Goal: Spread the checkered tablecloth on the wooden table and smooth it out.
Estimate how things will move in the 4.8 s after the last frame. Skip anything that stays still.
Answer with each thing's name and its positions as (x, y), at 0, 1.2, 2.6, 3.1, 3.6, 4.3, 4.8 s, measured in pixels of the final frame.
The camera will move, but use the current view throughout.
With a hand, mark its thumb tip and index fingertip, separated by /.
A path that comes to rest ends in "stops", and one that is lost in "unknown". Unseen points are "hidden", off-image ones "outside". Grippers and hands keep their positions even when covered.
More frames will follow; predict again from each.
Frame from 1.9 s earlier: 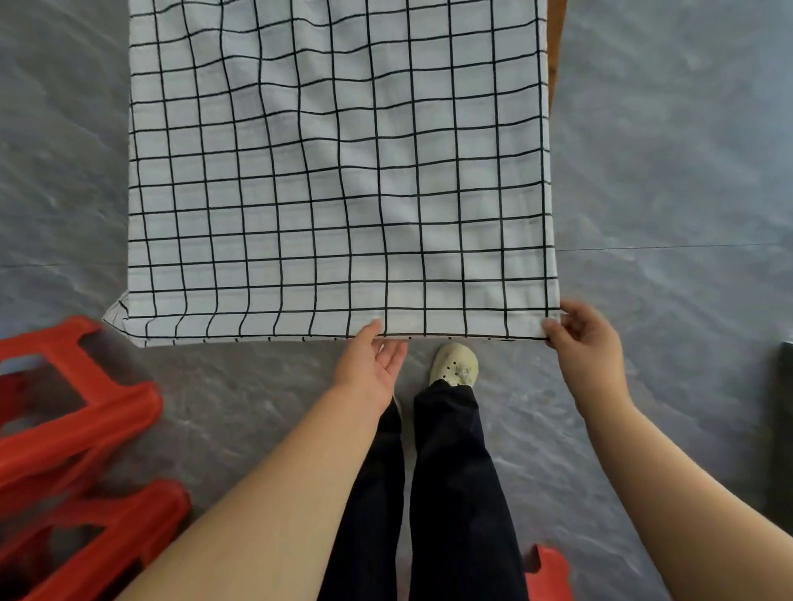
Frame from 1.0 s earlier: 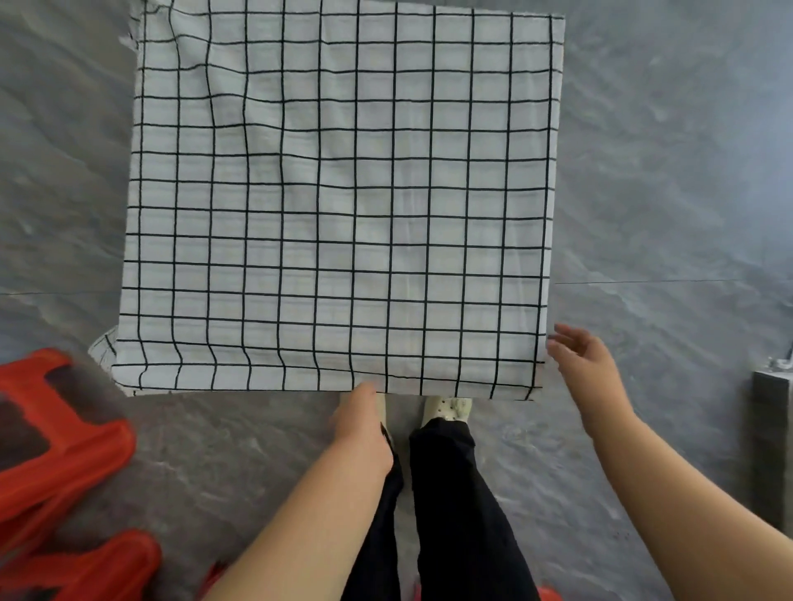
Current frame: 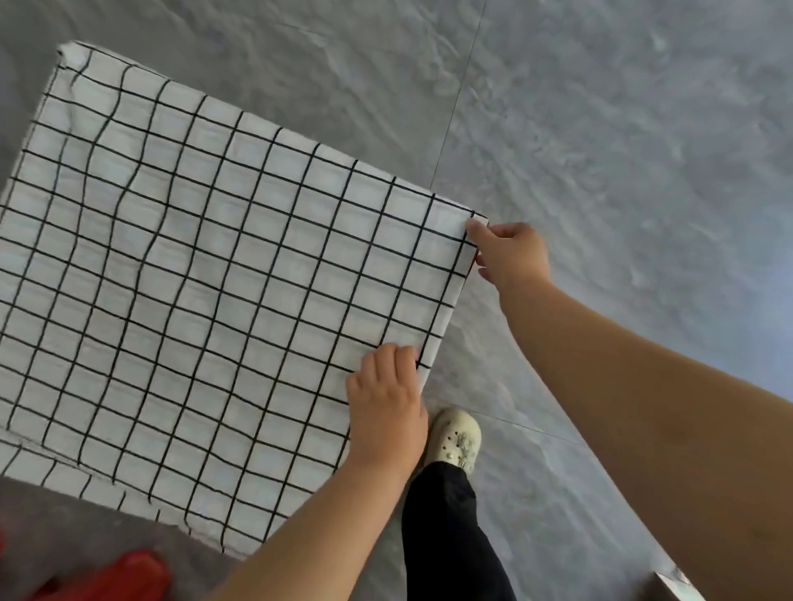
white checkered tablecloth: (217, 297) (224, 308) (200, 338) (200, 338) (196, 331) (245, 306) (267, 284)
left hand: (419, 412)/(407, 366) (413, 457)/(410, 458) (116, 501)/(117, 439) (140, 523)/(125, 462) (273, 580)/(291, 530) (290, 584)/(312, 527) (267, 564)/(278, 504)
right hand: (469, 220)/(476, 244) (501, 257)/(510, 262) (228, 421)/(237, 371) (264, 532)/(262, 480) outside/(393, 579) outside outside/(426, 594)

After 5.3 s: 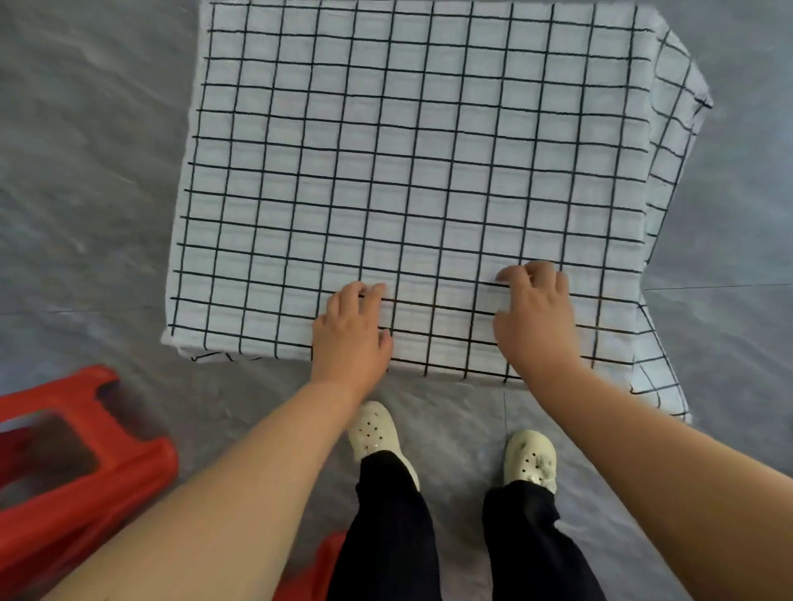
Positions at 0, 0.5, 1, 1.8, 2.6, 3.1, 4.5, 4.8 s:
white checkered tablecloth: (421, 192) (421, 192) (421, 192) (363, 194) (400, 227) (376, 240) (395, 204) (382, 213)
left hand: (385, 326)/(381, 282) (220, 299)/(199, 264) (181, 304)/(162, 281) (160, 341)/(170, 338) (175, 323)/(188, 340) (159, 323)/(172, 331) (235, 142)/(217, 120) (241, 150)/(221, 123)
right hand: (513, 312)/(504, 274) (332, 266)/(314, 234) (255, 272)/(230, 237) (201, 322)/(187, 303) (190, 265)/(199, 268) (165, 266)/(164, 264) (222, 42)/(221, 21) (218, 39)/(235, 24)

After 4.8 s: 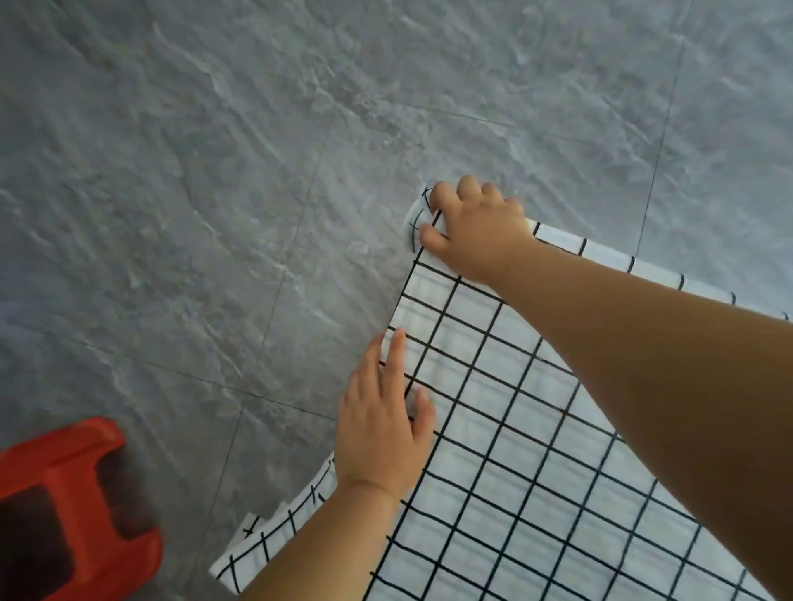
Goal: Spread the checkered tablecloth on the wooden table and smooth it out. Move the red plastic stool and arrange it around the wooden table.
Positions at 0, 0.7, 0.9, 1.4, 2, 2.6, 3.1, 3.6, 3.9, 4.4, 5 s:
white checkered tablecloth: (539, 465) (611, 496) stops
left hand: (418, 387)/(396, 332) (425, 441)/(425, 373) (408, 582)/(437, 516) outside/(375, 523) outside/(382, 525) outside/(440, 533) outside outside outside outside outside
right hand: (423, 225)/(443, 202) (546, 562)/(576, 509) (541, 564)/(588, 522) outside outside outside outside outside outside outside outside

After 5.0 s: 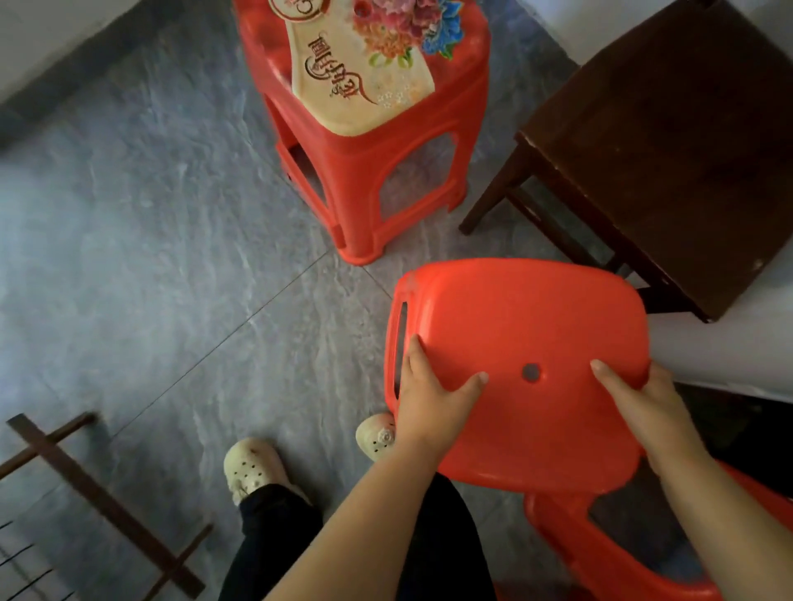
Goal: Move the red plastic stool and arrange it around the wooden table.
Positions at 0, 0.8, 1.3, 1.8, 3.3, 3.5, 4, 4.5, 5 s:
plain red plastic stool: (527, 372) (148, 335) outside outside outside stops
red stool with floral seat: (365, 81) (365, 81) (365, 81) (365, 81) (365, 81) (389, 89) (385, 95) (278, 137) (187, 344)
left hand: (489, 371)/(414, 329) outside outside outside (234, 5)/outside (307, 30)/(249, 33) (317, 34)/(281, 54) (163, 127)/(159, 130) (7, 458)/outside
right hand: (588, 357)/(611, 348) outside/(39, 291) outside outside outside (377, 4)/outside (393, 16)/outside (239, 26)/(311, 1) (73, 354)/(157, 286)

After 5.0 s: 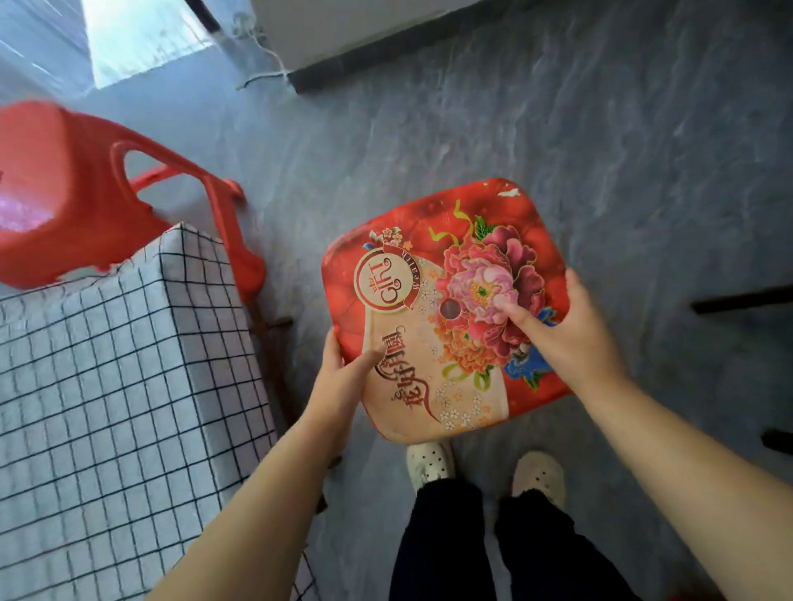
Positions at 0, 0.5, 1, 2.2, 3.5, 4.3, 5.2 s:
red stool with floral seat: (449, 310) (420, 343) (403, 396) stops
left hand: (385, 353)/(367, 324) (380, 412)/(361, 384) outside/(506, 529) outside outside outside outside
right hand: (498, 299)/(542, 266) (502, 423)/(522, 366) outside outside outside outside outside

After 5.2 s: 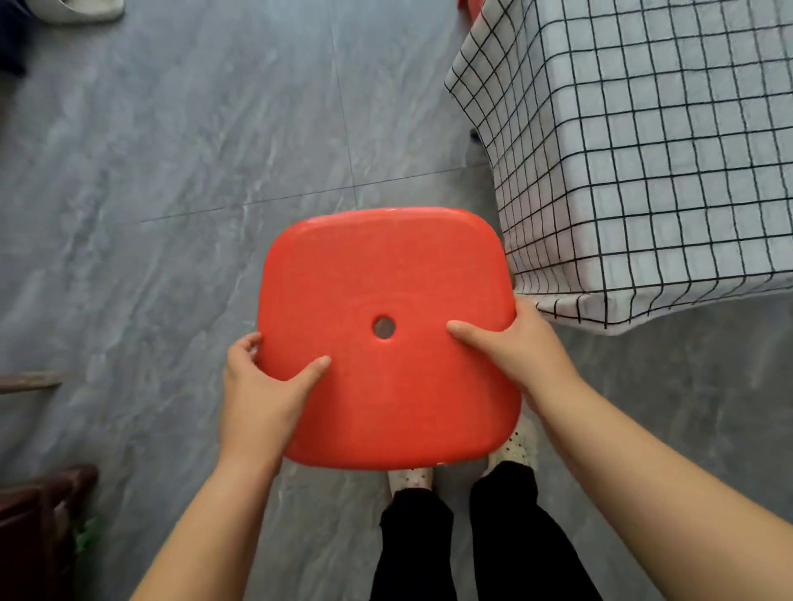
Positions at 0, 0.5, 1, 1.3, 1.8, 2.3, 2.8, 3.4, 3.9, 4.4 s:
plain red plastic stool: (387, 335) (393, 186) (393, 183) (389, 200) stops
left hand: (330, 360)/(265, 330) (387, 223)/(308, 179) (378, 218)/(310, 163) (529, 279)/(499, 198) outside outside outside outside outside outside
right hand: (440, 325)/(483, 299) (457, 163)/(486, 138) (470, 180)/(492, 132) (587, 300)/(616, 258) outside outside outside outside outside outside

